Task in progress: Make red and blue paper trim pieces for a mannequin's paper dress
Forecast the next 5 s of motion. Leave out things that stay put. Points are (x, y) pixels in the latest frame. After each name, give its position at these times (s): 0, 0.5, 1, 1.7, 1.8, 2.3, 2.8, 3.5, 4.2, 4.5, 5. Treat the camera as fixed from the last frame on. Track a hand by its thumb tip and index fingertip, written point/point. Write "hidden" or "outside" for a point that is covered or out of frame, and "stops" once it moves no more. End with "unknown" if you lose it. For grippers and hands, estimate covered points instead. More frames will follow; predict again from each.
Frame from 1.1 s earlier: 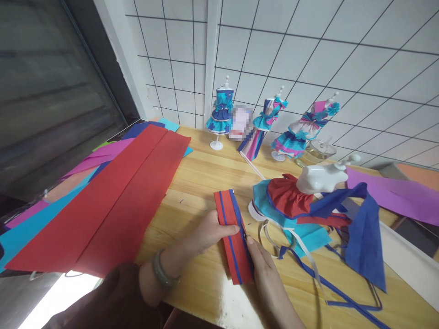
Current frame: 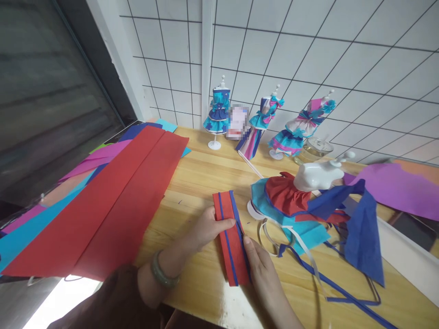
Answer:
red paper strip with blue stripes: (231, 239) (234, 245) (234, 245) (233, 246) (234, 249) (235, 250) (235, 252) (236, 260) stops
right hand: (243, 235)/(232, 244) (246, 233)/(232, 232) (246, 233)/(232, 233) (245, 233)/(232, 235) (246, 233)/(232, 233) (245, 231)/(231, 231) (245, 233)/(231, 240) (245, 232)/(231, 234) (245, 231)/(236, 246) (243, 232)/(231, 242) (244, 233)/(229, 232)

